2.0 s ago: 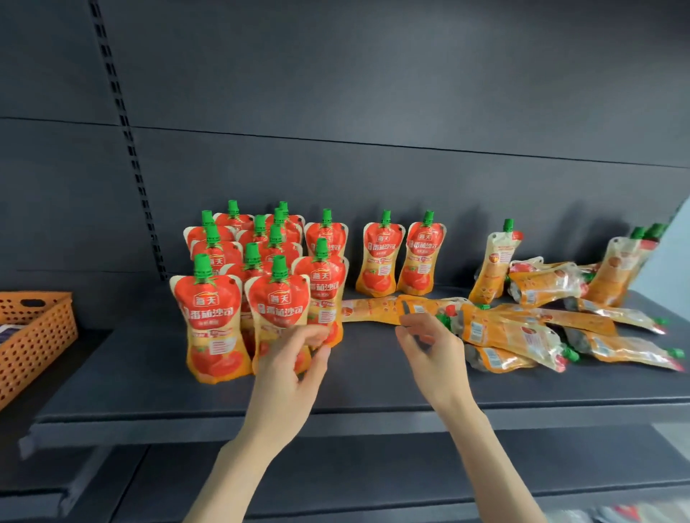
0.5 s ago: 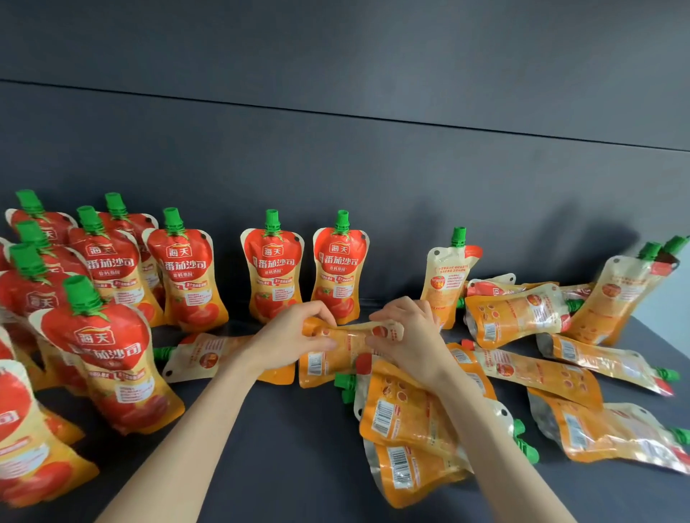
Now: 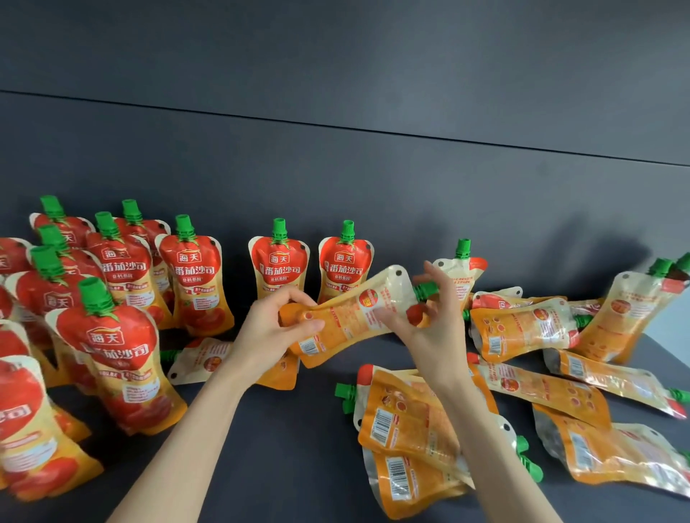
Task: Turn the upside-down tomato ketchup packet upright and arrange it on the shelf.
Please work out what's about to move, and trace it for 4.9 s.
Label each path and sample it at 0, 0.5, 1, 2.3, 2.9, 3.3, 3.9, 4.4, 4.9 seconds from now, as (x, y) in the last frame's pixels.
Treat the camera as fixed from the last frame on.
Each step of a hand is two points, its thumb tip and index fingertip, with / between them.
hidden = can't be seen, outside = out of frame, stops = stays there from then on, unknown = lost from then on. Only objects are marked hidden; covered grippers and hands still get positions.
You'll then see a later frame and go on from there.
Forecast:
ketchup pouch with green cap: (350, 316) (356, 299) (367, 315) (361, 316) (348, 314) (337, 312) (352, 311) (351, 311) (358, 313)
ketchup pouch with green cap: (232, 363) (239, 363) (280, 369) (277, 336) (293, 321) (278, 313) (280, 312) (280, 309) (280, 303)
left hand: (323, 320)/(316, 307) (290, 338)/(275, 320) (310, 352)/(305, 345) (292, 307)/(265, 260) (294, 257)/(299, 247) (286, 263)/(273, 241) (287, 291)/(272, 268) (287, 290)/(275, 267) (315, 339)/(267, 300)
right hand: (378, 306)/(419, 259) (352, 286)/(378, 266) (362, 304)/(377, 282) (361, 289)/(370, 273) (340, 253)/(341, 252) (330, 248)/(350, 256) (348, 270)/(371, 253) (346, 272)/(368, 265) (394, 301)/(402, 289)

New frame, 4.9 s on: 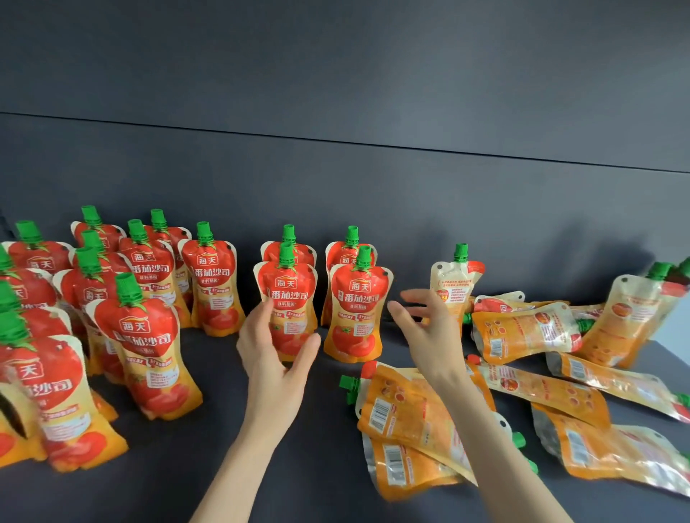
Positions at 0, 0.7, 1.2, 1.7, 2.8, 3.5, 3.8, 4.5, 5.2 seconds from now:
ketchup pouch with green cap: (420, 421) (444, 426) (468, 430) (338, 412) (315, 419) (213, 403) (208, 401) (216, 386) (212, 386)
ketchup pouch with green cap: (420, 380) (420, 380) (420, 388) (420, 397) (414, 367) (303, 376) (314, 372) (297, 367) (290, 367)
left hand: (319, 334)/(277, 298) (421, 423)/(386, 382) (497, 490)/(449, 390) (329, 407)/(333, 382) (299, 406)/(313, 394) (221, 399)/(215, 371) (220, 401)/(215, 373) (223, 422)/(198, 369) (255, 444)/(247, 421)
right hand: (393, 300)/(402, 290) (464, 445)/(486, 403) (488, 399)/(490, 384) (417, 447)/(416, 415) (445, 368)/(436, 396) (280, 394)/(297, 367) (294, 394)/(309, 359) (281, 400)/(309, 360) (365, 413)/(369, 402)

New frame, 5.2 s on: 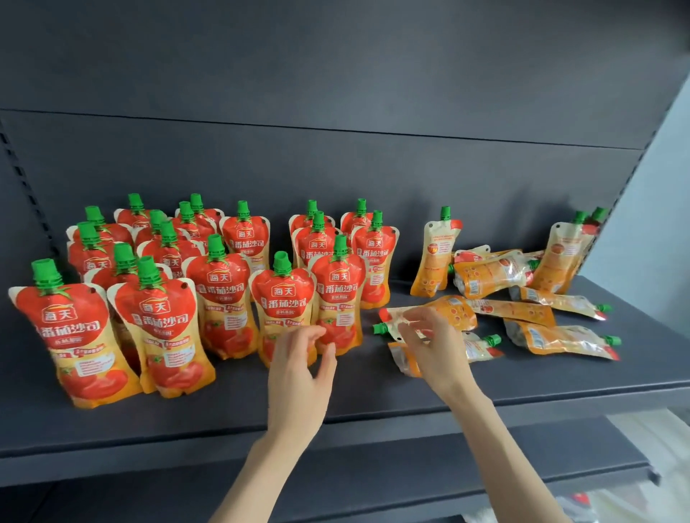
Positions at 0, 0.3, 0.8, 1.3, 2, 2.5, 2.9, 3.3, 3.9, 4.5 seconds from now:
ketchup pouch with green cap: (431, 318) (431, 318) (432, 319) (444, 319) (461, 308) (466, 282) (447, 277) (415, 283) (407, 284) (394, 300)
ketchup pouch with green cap: (512, 311) (512, 311) (499, 306) (497, 306) (509, 288) (480, 281) (489, 278) (452, 281) (450, 288) (447, 290)
left hand: (331, 344)/(323, 330) (423, 318)/(418, 311) (438, 323)/(418, 304) (443, 323)/(430, 300) (461, 286)/(449, 298) (461, 267)/(457, 268) (449, 267)/(435, 261) (412, 272)/(406, 262) (416, 279)/(398, 264) (398, 302)/(381, 282)
right hand: (400, 320)/(401, 314) (468, 313)/(464, 308) (496, 313)/(496, 301) (495, 305)/(491, 301) (511, 278)/(503, 277) (495, 269)/(482, 268) (493, 266)/(489, 254) (456, 271)/(456, 263) (455, 283)/(457, 279) (453, 284)/(454, 276)

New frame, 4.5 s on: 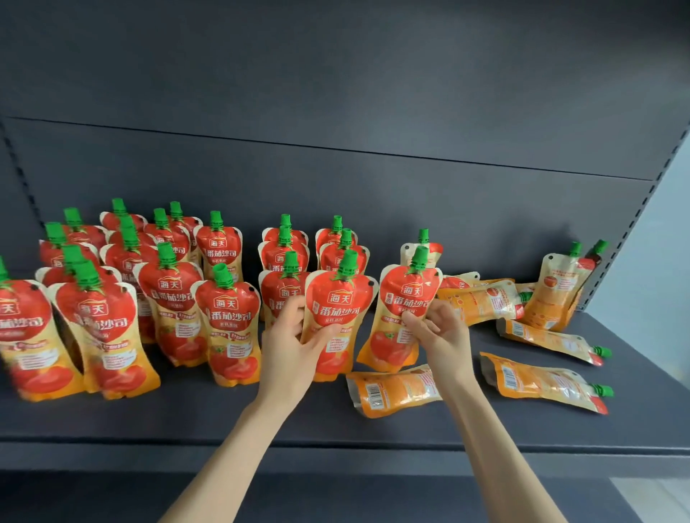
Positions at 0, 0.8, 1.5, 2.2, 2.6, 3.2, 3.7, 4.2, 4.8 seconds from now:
ketchup pouch with green cap: (334, 324) (289, 339) stops
ketchup pouch with green cap: (401, 317) (349, 318) stops
ketchup pouch with green cap: (420, 259) (420, 259) (420, 259) (420, 259) (418, 272) (406, 271) (406, 271) (406, 271) (424, 269)
ketchup pouch with green cap: hidden hidden hidden hidden (444, 281) (445, 286) (438, 266) (432, 265) (474, 259)
left hand: (339, 326)/(321, 303) (301, 360)/(277, 325) (293, 359)/(261, 323) (430, 293)/(411, 270) (425, 275)/(407, 267) (411, 273)/(399, 266) (411, 273)/(400, 265) (408, 270)/(399, 268) (427, 258)/(420, 261)
right hand: (405, 311)/(408, 304) (345, 327)/(358, 309) (364, 319)/(372, 307) (470, 297)/(463, 295) (456, 274)/(455, 268) (469, 275)/(471, 270) (448, 245)/(441, 243) (439, 257)/(444, 247) (475, 225)/(486, 224)

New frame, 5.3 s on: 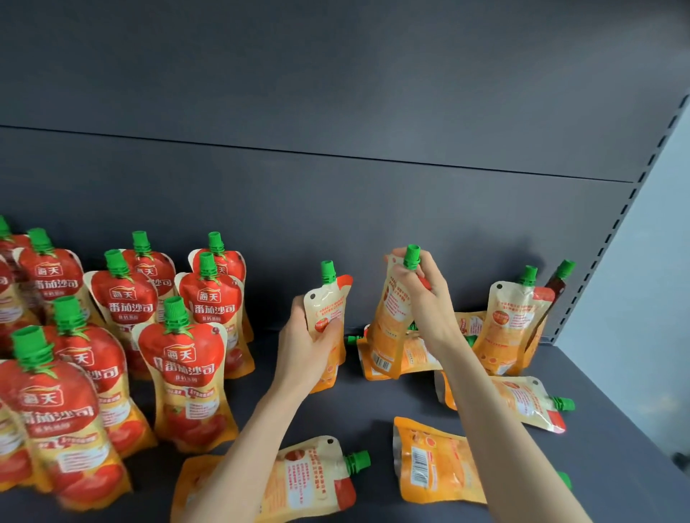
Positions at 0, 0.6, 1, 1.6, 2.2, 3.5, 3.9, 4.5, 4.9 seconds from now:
ketchup pouch with green cap: (327, 329) (320, 342) (320, 352) (296, 352) (282, 342) (270, 337) stops
ketchup pouch with green cap: (396, 315) (381, 322) (389, 349) (378, 356) (342, 349) (329, 349) stops
ketchup pouch with green cap: (272, 483) (272, 483) (272, 483) (272, 483) (272, 483) (272, 483) (272, 483) outside outside
ketchup pouch with green cap: (469, 467) (469, 467) (469, 467) (469, 467) (469, 467) (469, 467) (469, 467) (424, 517) (409, 518)
left hand: (339, 314)/(325, 295) (337, 281)/(341, 274) (337, 291)/(320, 282) (310, 338)/(276, 310) (292, 346)/(251, 317) (278, 339)/(234, 311) (312, 411)/(299, 373) outside/(268, 481) outside
right hand: (396, 265)/(387, 255) (384, 260)/(372, 261) (387, 286)/(385, 287) (363, 348)/(380, 317) (332, 356)/(352, 332) (323, 356)/(346, 332) (381, 408)/(390, 391) outside/(365, 478) outside/(414, 494)

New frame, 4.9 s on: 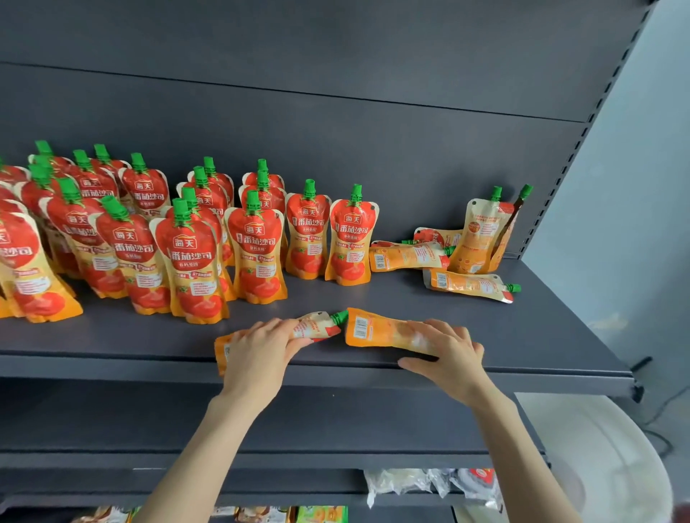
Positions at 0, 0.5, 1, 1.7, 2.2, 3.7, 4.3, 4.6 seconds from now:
ketchup pouch with green cap: (280, 339) (262, 300) (237, 282) (229, 285) (229, 283) (255, 279) hidden hidden
ketchup pouch with green cap: (401, 334) (376, 319) (289, 289) (288, 281) (291, 281) (313, 277) hidden hidden
left hand: (300, 350)/(290, 336) (259, 307)/(253, 298) (215, 266)/(234, 264) (239, 305)/(225, 281) (232, 309)/(213, 284) (469, 272)/(473, 266) (500, 203)/(485, 187) (498, 209)/(489, 207)
right hand: (400, 353)/(404, 318) (399, 300)/(407, 281) (287, 247)/(299, 205) (279, 302)/(304, 287) (288, 307)/(313, 288) (521, 278)/(511, 275) (525, 203)/(528, 193) (519, 203)/(517, 192)

